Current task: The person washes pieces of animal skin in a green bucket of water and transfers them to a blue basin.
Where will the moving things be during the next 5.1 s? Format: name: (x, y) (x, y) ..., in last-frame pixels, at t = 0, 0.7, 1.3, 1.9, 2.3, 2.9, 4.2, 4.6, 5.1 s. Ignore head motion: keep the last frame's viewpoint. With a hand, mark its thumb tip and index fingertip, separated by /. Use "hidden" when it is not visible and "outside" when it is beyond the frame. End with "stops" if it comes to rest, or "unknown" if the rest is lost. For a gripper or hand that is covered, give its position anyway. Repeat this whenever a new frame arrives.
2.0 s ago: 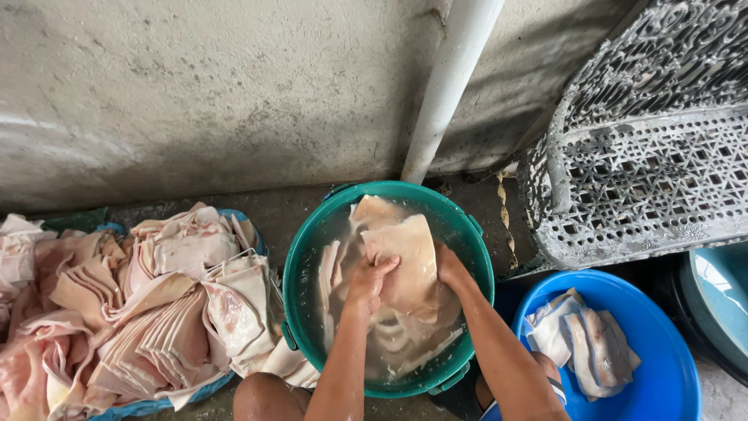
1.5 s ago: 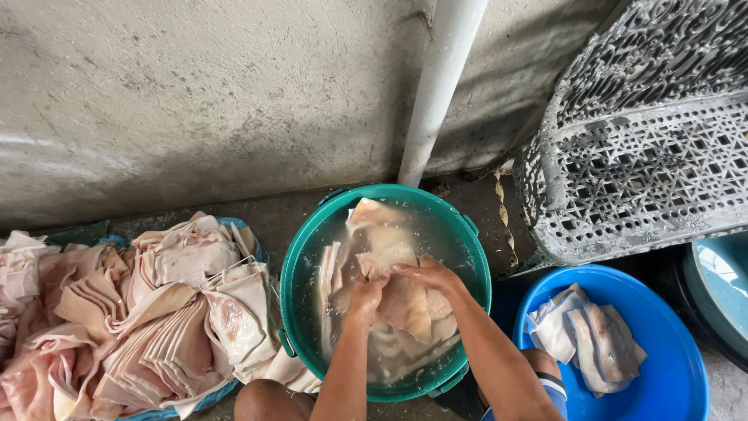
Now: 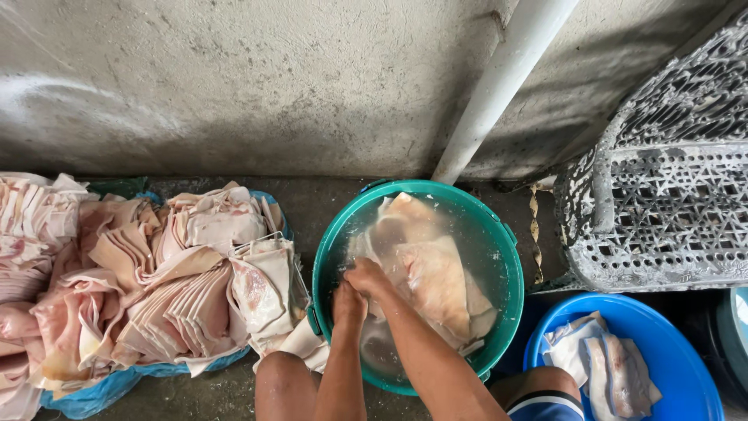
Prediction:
folded stack of skin with red stamp: (430, 281) (385, 265) (414, 266) (416, 262) (416, 252) (413, 270) (381, 265) (387, 252) (383, 238)
left hand: (360, 290)/(355, 280) (406, 274)/(387, 254) (393, 273)/(386, 261) (400, 295)/(399, 279) (381, 267)/(391, 266) (405, 280)/(402, 268) (394, 266)/(405, 245) (396, 269)/(405, 254) (398, 251)/(402, 234)
right hand: (346, 272)/(352, 268) (401, 257)/(392, 246) (436, 261)/(449, 237) (407, 256)/(415, 242) (394, 289)/(388, 270) (434, 257)/(449, 245) (415, 288)/(408, 242) (421, 283)/(413, 251) (428, 264)/(427, 230)

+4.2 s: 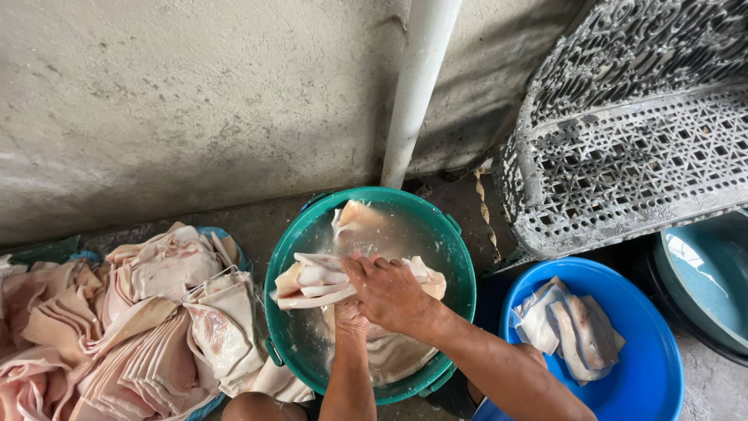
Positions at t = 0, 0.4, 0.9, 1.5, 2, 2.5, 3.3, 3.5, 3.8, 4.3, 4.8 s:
folded stack of skin with red stamp: (333, 283) (339, 268) (330, 255) (383, 243) (382, 256) (382, 256) (381, 253) (383, 255) (383, 262) (384, 250) (381, 259)
left hand: (348, 281)/(358, 257) (354, 283)/(362, 266) (347, 266)/(351, 247) (360, 267)/(361, 233) (363, 283)/(360, 251) (362, 281)/(360, 254) (362, 280)/(360, 253) (360, 279)/(358, 254) (368, 284)/(362, 260) (359, 274)/(354, 256) (353, 282)/(353, 267)
right hand: (362, 302)/(348, 258) (369, 295)/(357, 265) (372, 276)/(366, 242) (400, 268)/(399, 246) (400, 284)/(402, 262) (400, 286)/(403, 261) (399, 284)/(402, 258) (403, 284)/(406, 260) (400, 284)/(402, 262) (396, 281)/(394, 262) (398, 288)/(395, 269)

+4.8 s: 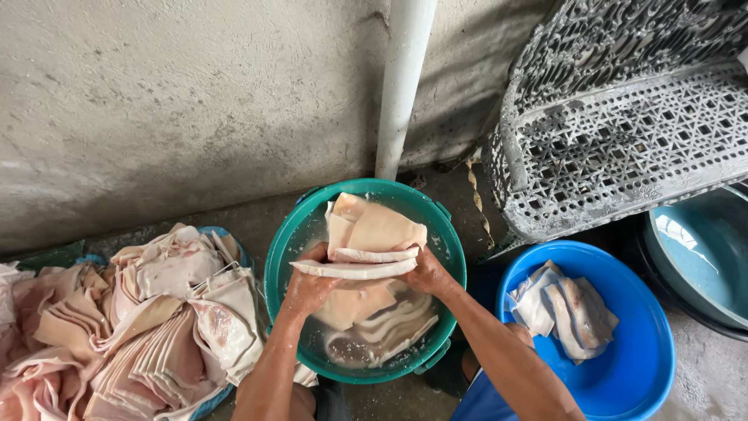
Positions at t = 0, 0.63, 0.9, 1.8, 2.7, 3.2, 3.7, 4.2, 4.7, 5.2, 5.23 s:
folded stack of skin with red stamp: (372, 246) (373, 254) (415, 239) (553, 304) (532, 309) (543, 302) (543, 330) stops
broad pinkish skin sheet: hidden hidden hidden hidden hidden hidden (336, 295) (336, 295) (336, 295) (315, 279) (317, 278)
left hand: (345, 269)/(345, 255) (347, 266)/(345, 251) (381, 253)/(383, 235) (548, 298)/(555, 289) (508, 309)/(530, 303) (530, 307)/(547, 288) (508, 258)/(526, 228) (360, 257)/(353, 222) (317, 280)/(293, 254) (306, 265)/(288, 272) (308, 266)/(293, 270)
right hand: (390, 274)/(387, 255) (393, 270)/(394, 245) (425, 270)/(436, 248) (548, 324)/(556, 319) (526, 319)/(548, 312) (536, 306)/(560, 296) (526, 265)/(561, 239) (379, 249)/(395, 205) (320, 277)/(328, 237) (345, 264)/(338, 256) (350, 260)/(343, 254)

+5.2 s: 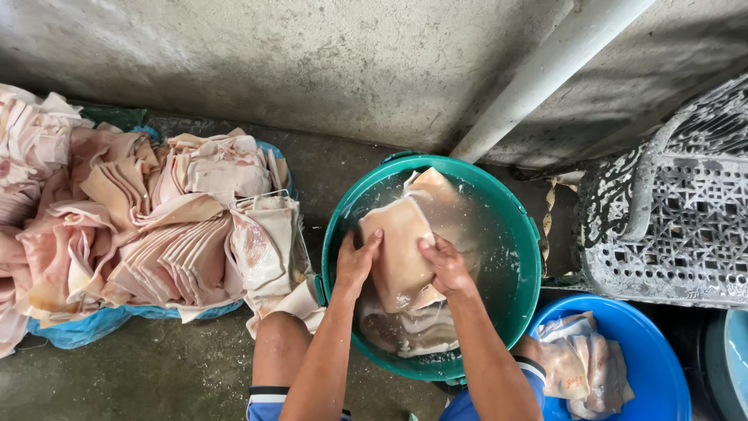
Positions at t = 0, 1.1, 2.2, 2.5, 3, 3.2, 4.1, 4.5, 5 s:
broad pinkish skin sheet: (397, 251) (412, 235) (412, 238) (406, 236) (403, 241) (414, 247) (431, 275) (427, 288) (424, 281)
small rectangular skin piece: hidden hidden hidden hidden hidden hidden (404, 230) (411, 241) (426, 210)
left hand: (379, 232)/(357, 229) (389, 243)/(388, 248) (392, 242)/(407, 244) (392, 247)/(406, 249) (403, 250)/(417, 254) (415, 257)/(421, 260) (399, 271)/(399, 254) (408, 260)/(408, 239) (394, 222)/(359, 209)
right hand: (421, 242)/(413, 232) (391, 262)/(385, 250) (406, 260)/(411, 240) (393, 262)/(397, 241) (417, 232)/(446, 224) (435, 225)/(438, 212) (397, 251)/(401, 237) (426, 248)/(421, 230) (451, 204)/(437, 192)

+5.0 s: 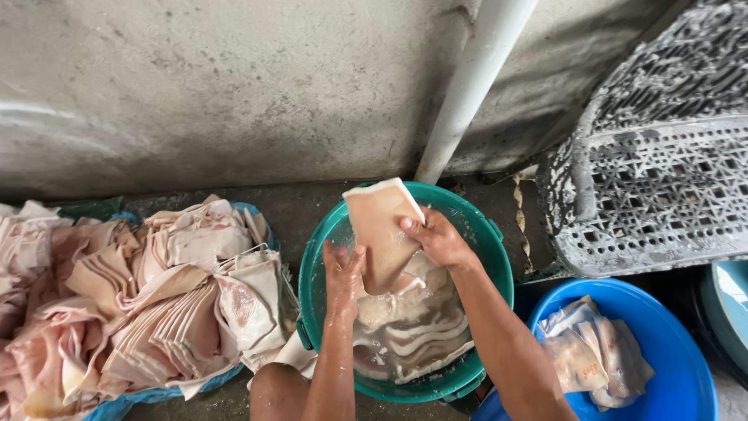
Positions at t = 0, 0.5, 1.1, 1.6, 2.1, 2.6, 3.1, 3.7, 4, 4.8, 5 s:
broad pinkish skin sheet: (395, 298) (382, 291) (386, 296) (412, 320) stops
small rectangular skin piece: (383, 232) (345, 255) (368, 279) (356, 277) stops
irregular tan and white skin piece: (390, 212) (390, 212) (388, 217) (399, 250) (393, 258) (398, 259) (397, 257) (407, 261) (401, 250) (410, 275) (409, 286)
left hand: (361, 248)/(328, 242) (368, 268)/(368, 259) (386, 312)/(382, 312) (401, 275)/(375, 258) (401, 268)/(395, 260) (388, 275)/(392, 266) (376, 262)/(384, 257) (366, 265)/(380, 259) (381, 256)/(393, 250) (390, 287)/(387, 286) (393, 282)/(387, 278)
right hand: (402, 221)/(391, 212) (405, 227)/(412, 208) (401, 228)/(410, 212) (432, 245)/(412, 255) (410, 276)/(424, 248) (424, 269)/(428, 237) (384, 280)/(388, 253) (371, 290)/(375, 258) (406, 268)/(403, 251) (399, 277)/(395, 258) (404, 262)/(411, 251)

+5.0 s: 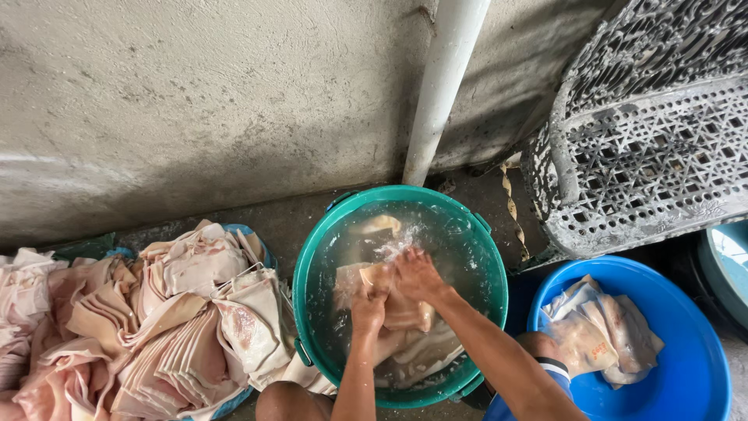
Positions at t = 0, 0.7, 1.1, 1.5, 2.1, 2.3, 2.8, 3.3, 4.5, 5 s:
broad pinkish skin sheet: (388, 337) (388, 337) (381, 331) (370, 315) (371, 323) (371, 323) (371, 323) (371, 323) hidden hidden
small rectangular skin piece: (348, 283) (349, 274) (347, 278) (341, 274) (343, 276) (331, 271) (331, 277) (327, 273) (329, 283) (329, 283)
irregular tan and white skin piece: (395, 292) (392, 283) (380, 279) (379, 267) (369, 272) (363, 271) (366, 276) (357, 264) stops
pale skin piece with red spot: hidden hidden hidden hidden (416, 346) (416, 346) (413, 342) (410, 300) (396, 294) (407, 296)
left hand: (385, 288)/(379, 284) (382, 288)/(332, 276) (364, 282)/(356, 262) (339, 286)/(339, 282) (310, 277)/(330, 274) (341, 277)/(333, 273) (347, 283)/(302, 276) (342, 281)/(301, 278) (369, 284)/(370, 274) (376, 257)/(394, 243)
right hand: (395, 267)/(401, 254) (409, 277)/(419, 250) (384, 264)/(388, 235) (389, 263)/(387, 236) (386, 270)/(387, 252) (416, 310)/(413, 302) (424, 322)/(420, 320) (436, 271)/(427, 265) (400, 262)/(399, 258) (421, 258)/(422, 245)

